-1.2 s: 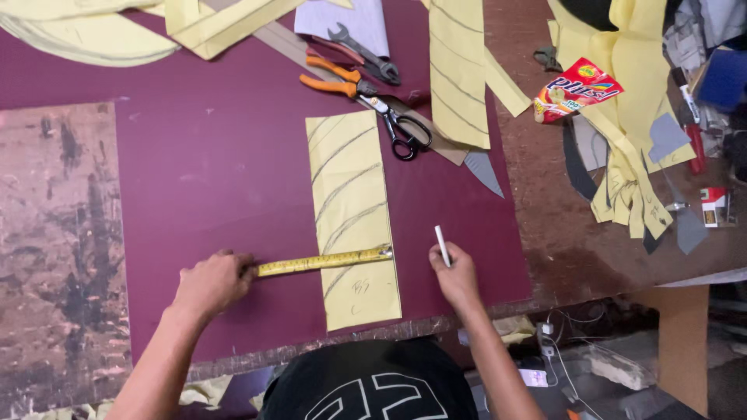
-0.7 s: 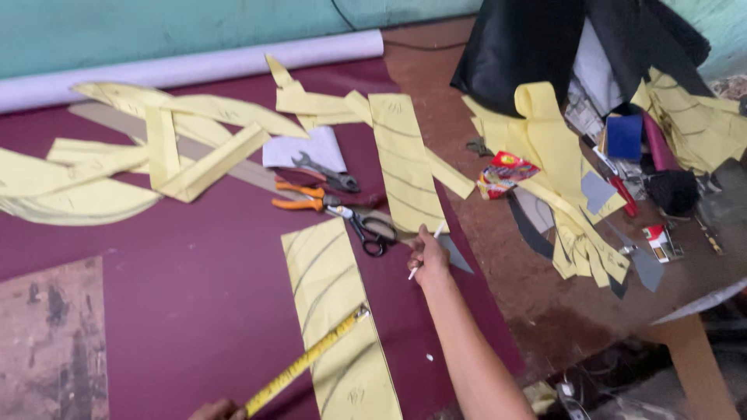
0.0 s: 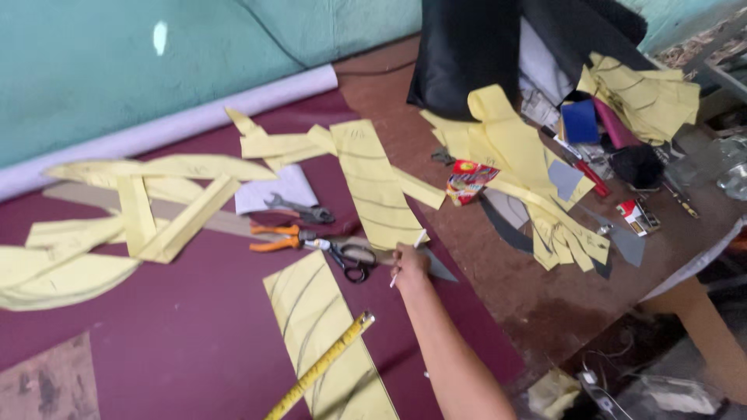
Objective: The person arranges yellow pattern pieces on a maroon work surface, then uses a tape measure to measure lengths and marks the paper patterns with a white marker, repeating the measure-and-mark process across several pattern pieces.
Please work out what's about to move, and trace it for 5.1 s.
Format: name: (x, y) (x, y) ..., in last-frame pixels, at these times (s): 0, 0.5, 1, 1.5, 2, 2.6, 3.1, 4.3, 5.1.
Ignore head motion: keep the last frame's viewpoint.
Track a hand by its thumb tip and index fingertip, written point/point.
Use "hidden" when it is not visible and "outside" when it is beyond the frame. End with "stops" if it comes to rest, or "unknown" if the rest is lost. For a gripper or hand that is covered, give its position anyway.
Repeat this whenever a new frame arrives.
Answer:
yellow tape measure: (313, 373) (349, 384) (395, 372) (393, 374) (393, 374) (394, 372) (394, 373) (394, 373) (366, 367)
rectangular yellow pattern piece with curved lines: (376, 184) (409, 305) stops
thin white marker: (409, 255) (475, 398) (536, 410) (537, 398) (533, 382) (519, 367) (517, 368) (495, 366) (502, 361)
left hand: (256, 404)/(253, 402) outside (348, 397)/(340, 399) (345, 399)/(338, 397) (346, 398)/(342, 399) (346, 397)/(343, 398) (346, 398)/(343, 398) (344, 398)/(342, 398) (322, 416)/(316, 413)
right hand: (398, 243)/(400, 249) (457, 398)/(458, 413) (520, 410)/(516, 417) (521, 397)/(519, 403) (515, 383)/(513, 387) (502, 369)/(500, 370) (499, 370)/(497, 371) (475, 378)/(485, 365) (482, 371)/(486, 366)

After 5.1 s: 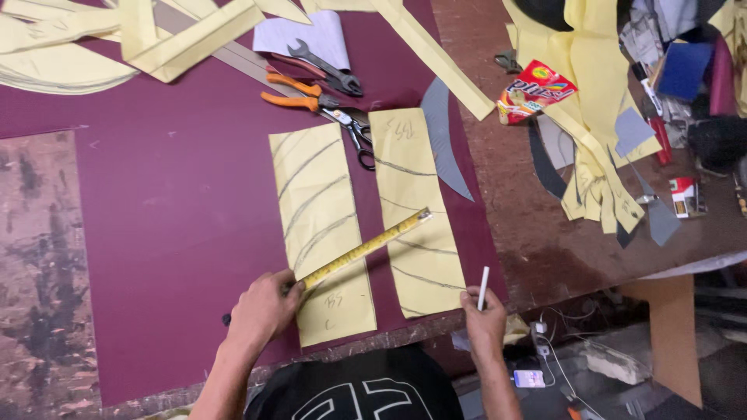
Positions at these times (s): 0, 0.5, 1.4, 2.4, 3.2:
yellow tape measure: (354, 254) (355, 271) (382, 268) (380, 271) (344, 250)
rectangular yellow pattern piece with curved lines: (417, 211) (418, 207) (415, 207) (411, 208) (434, 188)
thin white marker: (483, 289) (483, 283) (478, 289) (479, 287) (509, 264)
left hand: (300, 284)/(294, 280) (300, 290)/(295, 286) (328, 273)/(324, 273) (328, 279)/(324, 279) (291, 278)/(285, 275)
right hand: (461, 292)/(466, 289) (464, 288)/(467, 288) (457, 292)/(461, 293) (459, 291)/(462, 293) (488, 267)/(492, 269)

